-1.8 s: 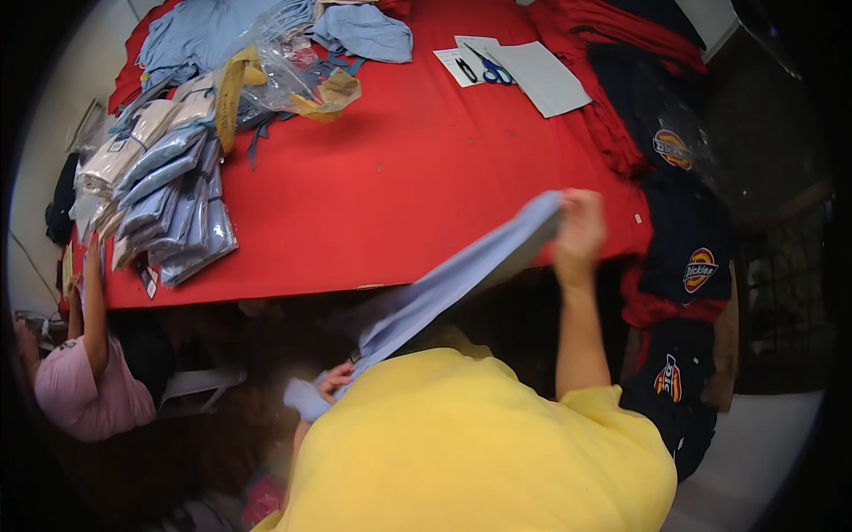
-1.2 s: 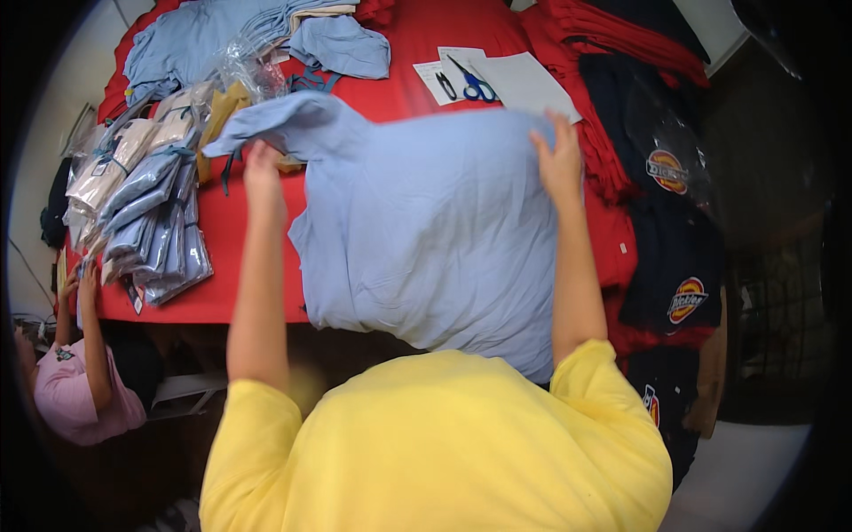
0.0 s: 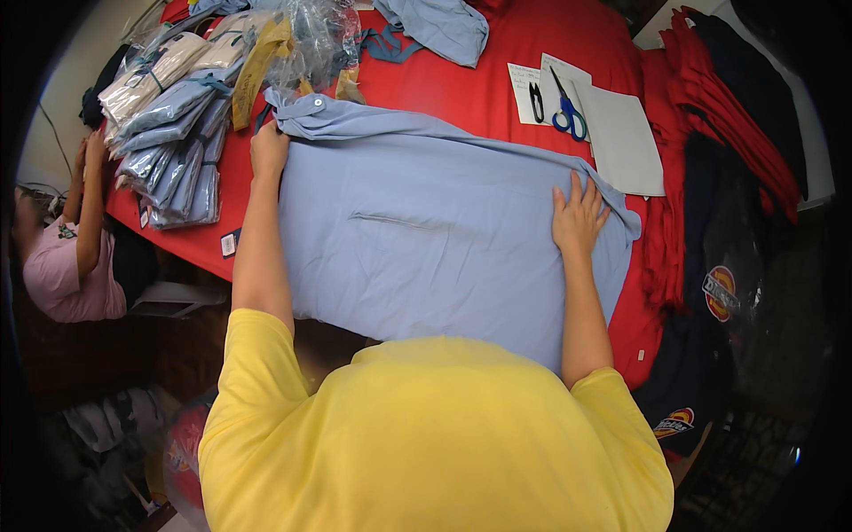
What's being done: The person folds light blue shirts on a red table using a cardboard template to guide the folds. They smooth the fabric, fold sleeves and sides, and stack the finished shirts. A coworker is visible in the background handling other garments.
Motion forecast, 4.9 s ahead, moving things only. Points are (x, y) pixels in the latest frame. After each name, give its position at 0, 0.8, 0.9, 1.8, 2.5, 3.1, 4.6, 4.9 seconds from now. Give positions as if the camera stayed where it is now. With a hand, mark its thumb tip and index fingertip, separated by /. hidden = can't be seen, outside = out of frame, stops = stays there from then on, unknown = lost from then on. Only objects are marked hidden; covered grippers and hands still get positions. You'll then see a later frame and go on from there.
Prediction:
light blue long-sleeved shirt: (433, 233) (439, 237) (437, 238) (435, 232) (432, 231) (442, 229) (442, 244) (449, 240)
left hand: (287, 128)/(282, 125) (315, 131)/(318, 115) (310, 124)/(315, 110) (278, 127)/(272, 126) (303, 123)/(291, 113) (266, 265)/(252, 263) (326, 148)/(319, 125) (319, 140)/(312, 121)
right hand: (557, 193)/(577, 175) (566, 262)/(591, 247) (566, 261)/(590, 246) unknown

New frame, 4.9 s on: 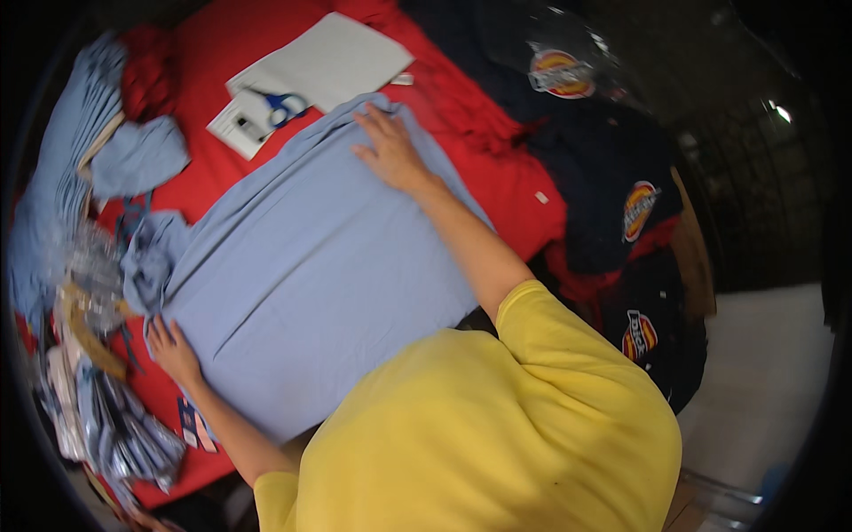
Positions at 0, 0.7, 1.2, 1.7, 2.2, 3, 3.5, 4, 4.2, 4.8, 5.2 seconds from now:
cardboard sheet: (335, 61) (335, 61) (339, 59) (326, 60) (176, 236) (224, 355) (217, 367) (219, 363) (217, 360) (190, 396) (190, 396)
left hand: (171, 322)/(155, 315) (385, 461)/(367, 481) (323, 526)/(355, 477) unknown
right hand: (360, 149)/(361, 118) (467, 132)/(460, 122) (347, 75)/(347, 59) (333, 55)/(332, 50) (283, 139)/(262, 139) (200, 286)/(194, 285) (200, 289)/(194, 289) (201, 292)/(195, 292) (201, 292)/(194, 293) (202, 293)/(192, 290) (198, 266)/(190, 263)

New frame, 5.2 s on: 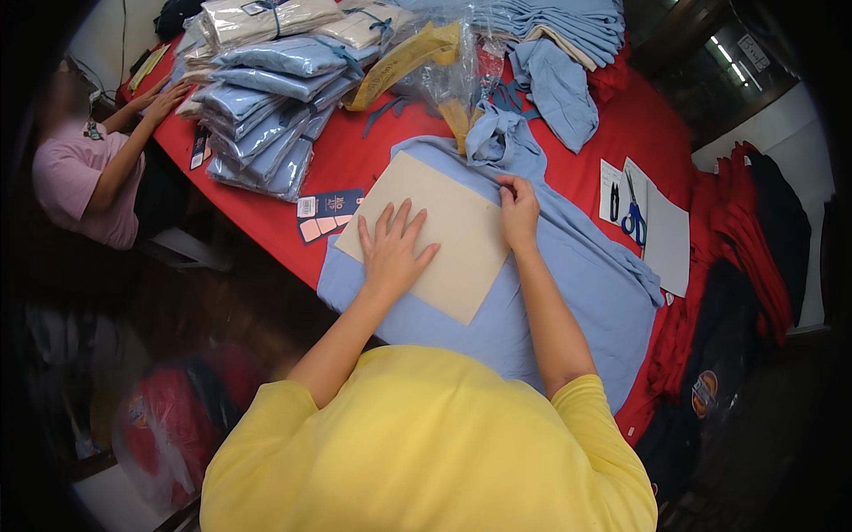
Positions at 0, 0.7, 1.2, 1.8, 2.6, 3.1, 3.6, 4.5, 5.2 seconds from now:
light blue long-sleeved shirt: (499, 282) (494, 304) (510, 285) (494, 279) (485, 295) (477, 277) (497, 298) (498, 303) (497, 291)
left hand: (434, 248)/(422, 214) (415, 260)/(409, 224) (415, 242)/(409, 196) (409, 240)/(417, 210) (393, 228)/(393, 207) (390, 230)/(393, 211) (406, 241)/(422, 221) (406, 254)/(412, 210) (418, 258)/(420, 219)
right hand: (499, 190)/(499, 180) (476, 247)/(468, 238) (420, 257)/(420, 238) (634, 299)/(635, 286) (610, 332)/(629, 320) (498, 309)/(507, 277) (451, 401)/(440, 398) (568, 285)/(581, 272) (399, 355)/(407, 351)

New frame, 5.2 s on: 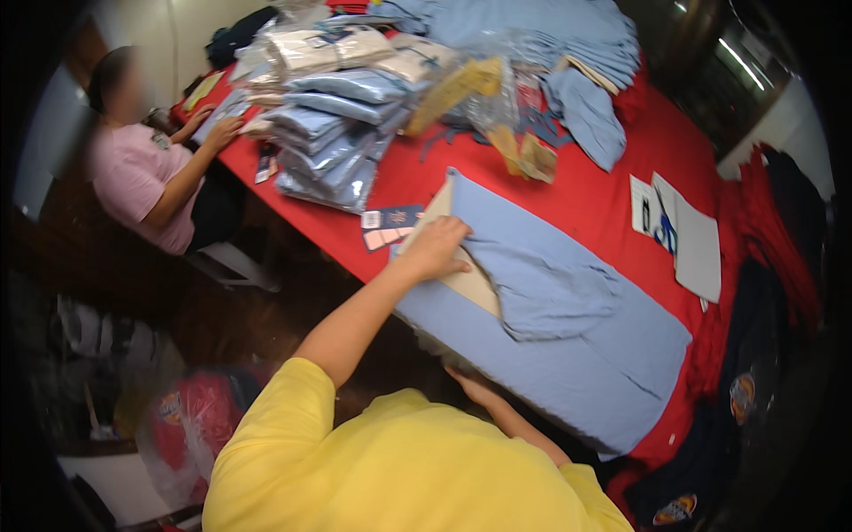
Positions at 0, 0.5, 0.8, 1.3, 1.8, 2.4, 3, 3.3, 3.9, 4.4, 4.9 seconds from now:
light blue long-sleeved shirt: (539, 306) (523, 259) (542, 268) (552, 289) (549, 303) (563, 303) (550, 297) (533, 269) (541, 279) (554, 283) (551, 293)
left hand: (467, 269)/(468, 233) (472, 231)/(461, 222) (460, 234)/(463, 222) (449, 223)/(454, 218) (456, 218)/(456, 209) (454, 203)/(448, 196) (446, 214)/(439, 204) (453, 233)/(461, 189) (457, 235)/(457, 189) (446, 232)/(465, 213) (442, 232)/(459, 212)
right hand: (448, 365)/(454, 365) (584, 262)/(549, 243) (423, 393)/(373, 372) (555, 375)/(565, 364) (600, 436)/(608, 429) (630, 342)/(644, 323) (626, 275)/(626, 254) (555, 167)/(541, 142) (593, 180)/(598, 162) (630, 264)/(634, 243) (612, 340)/(603, 321)

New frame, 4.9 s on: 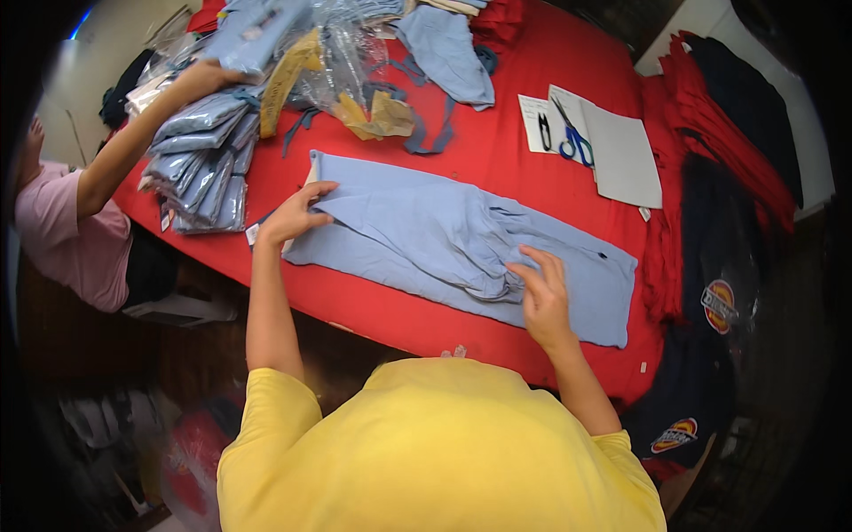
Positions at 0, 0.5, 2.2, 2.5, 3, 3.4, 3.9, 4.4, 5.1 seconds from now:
light blue long-sleeved shirt: (453, 246) (466, 249) (417, 235) (409, 233) (351, 212) (367, 217) (455, 232) (473, 218) (476, 216)
left hand: (322, 217)/(335, 191) (419, 229)/(413, 193) (477, 287)/(473, 264) (531, 280)/(509, 239) (291, 204)/(277, 195) (310, 207)/(294, 208) (413, 286)/(401, 277) (474, 304)/(460, 283) (436, 267)/(435, 261)
right hand: (531, 285)/(513, 266) (564, 285)/(578, 267) (541, 267)/(555, 234) (541, 265)/(543, 213) (522, 263)/(516, 231) (482, 244)/(476, 223) (462, 216)/(472, 172) (446, 230)/(442, 194) (524, 264)/(526, 263)

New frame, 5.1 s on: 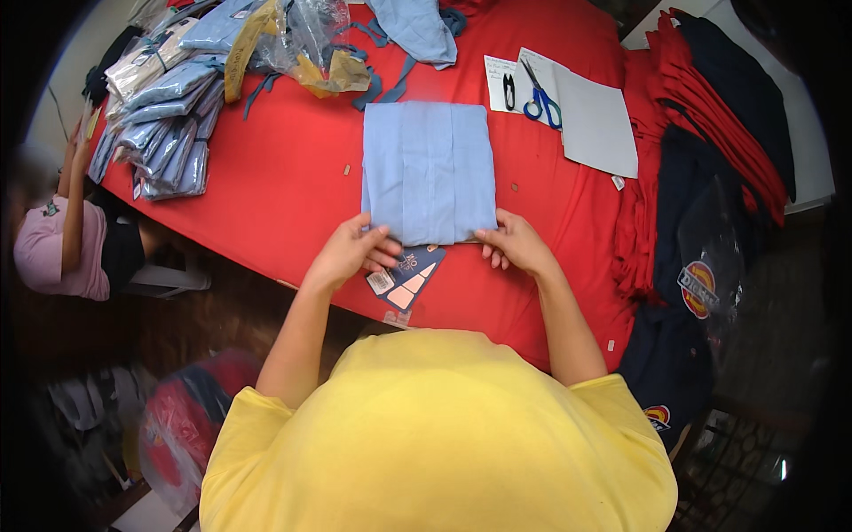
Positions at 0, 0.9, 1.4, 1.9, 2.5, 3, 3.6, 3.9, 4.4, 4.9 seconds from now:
left hand: (384, 223)/(385, 218) (382, 226)/(365, 238) (381, 230)/(356, 224) (374, 238)/(356, 239) (157, 429)/(140, 434) (158, 422)/(136, 415) (138, 426)/(119, 433) (157, 386)/(157, 388) (348, 224)/(327, 225) (384, 223)/(363, 202)
right hand: (479, 225)/(483, 225) (475, 225)/(493, 227) (480, 225)/(505, 219) (475, 226)/(489, 205) (480, 232)/(480, 179) (484, 232)/(473, 195) (485, 231)/(473, 196) (481, 231)/(471, 196) (494, 240)/(485, 216) (510, 244)/(496, 227)

